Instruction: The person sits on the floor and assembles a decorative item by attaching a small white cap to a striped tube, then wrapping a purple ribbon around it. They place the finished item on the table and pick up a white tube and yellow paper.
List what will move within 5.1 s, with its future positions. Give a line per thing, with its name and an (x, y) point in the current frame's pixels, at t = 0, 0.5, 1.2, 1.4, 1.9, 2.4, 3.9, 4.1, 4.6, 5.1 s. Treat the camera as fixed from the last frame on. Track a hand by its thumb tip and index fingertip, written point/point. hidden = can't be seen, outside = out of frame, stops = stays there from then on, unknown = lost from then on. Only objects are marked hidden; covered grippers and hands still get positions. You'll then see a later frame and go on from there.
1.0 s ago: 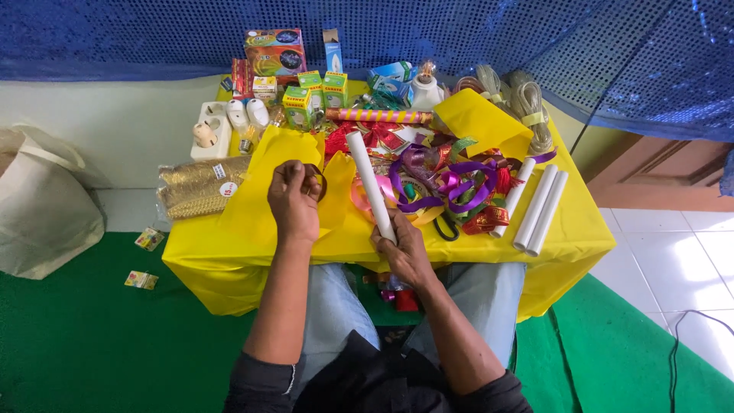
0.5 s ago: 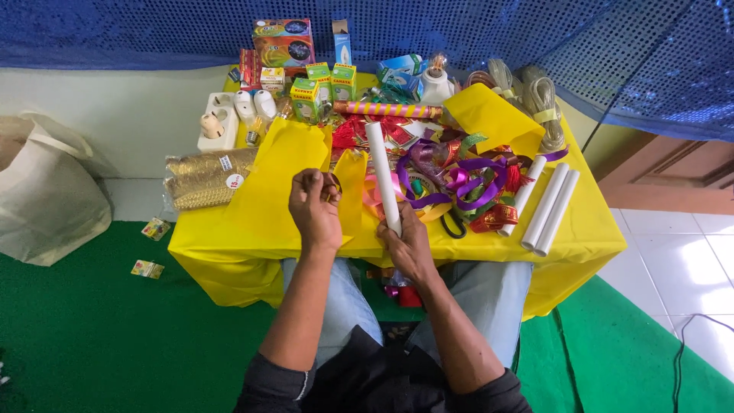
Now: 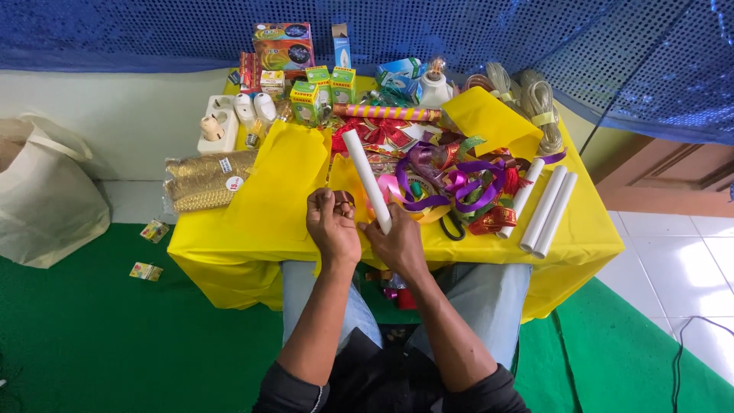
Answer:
white tube: (368, 182) (369, 182) (401, 183) (419, 182) (419, 186) (416, 188) (411, 192) stops
narrow yellow paper sheet: (347, 185) (347, 185) (351, 209) (357, 208) (357, 211) (358, 217) (356, 215) (353, 213) (356, 208) (347, 202)
dark brown tape roll: (341, 203) (329, 203) (313, 192) hidden hidden hidden (322, 205) stops
left hand: (330, 189)/(329, 191) (317, 189)/(315, 189) (311, 171)/(308, 169) (333, 183)/(331, 177) (345, 183)/(338, 172) (349, 192)/(342, 177) (351, 229)/(346, 211) (350, 226)/(351, 214) (359, 221)/(363, 201) (351, 213)/(345, 181)
right hand: (364, 226)/(376, 215) (368, 226)/(377, 215) (377, 216)/(386, 219) (384, 212)/(392, 215) (384, 213)/(393, 217) (382, 217)/(392, 222) stops

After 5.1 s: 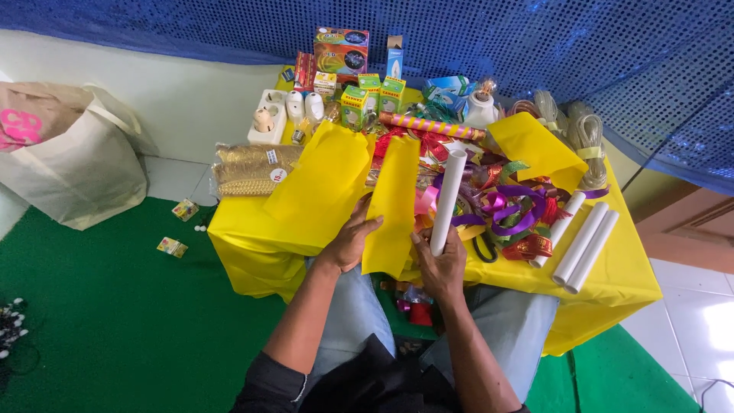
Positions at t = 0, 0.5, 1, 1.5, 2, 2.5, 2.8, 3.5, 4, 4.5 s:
white tube: (447, 203) (449, 203) (425, 198) (405, 198) (386, 203) (382, 205) (386, 206) (391, 214) (381, 205) (389, 206)
narrow yellow paper sheet: (392, 206) (386, 191) (390, 201) (382, 200) (371, 205) (365, 206) (368, 206) (375, 210) (368, 204) (381, 199)
left hand: (390, 218)/(387, 186) (389, 198)/(370, 170) (390, 211)/(382, 178) (401, 219)/(394, 191) (396, 219)/(380, 195) (389, 216)/(377, 196) (397, 218)/(386, 198) (404, 229)/(394, 202) (380, 202)/(374, 187) (389, 198)/(383, 180)
right hand: (418, 231)/(427, 231) (439, 230)/(424, 227) (418, 232)/(416, 221) (409, 229)/(416, 212) (402, 237)/(412, 215) (406, 233)/(411, 220) (404, 227)/(408, 217) (420, 231)/(416, 227) (478, 251)/(478, 248) (457, 273)/(458, 265)

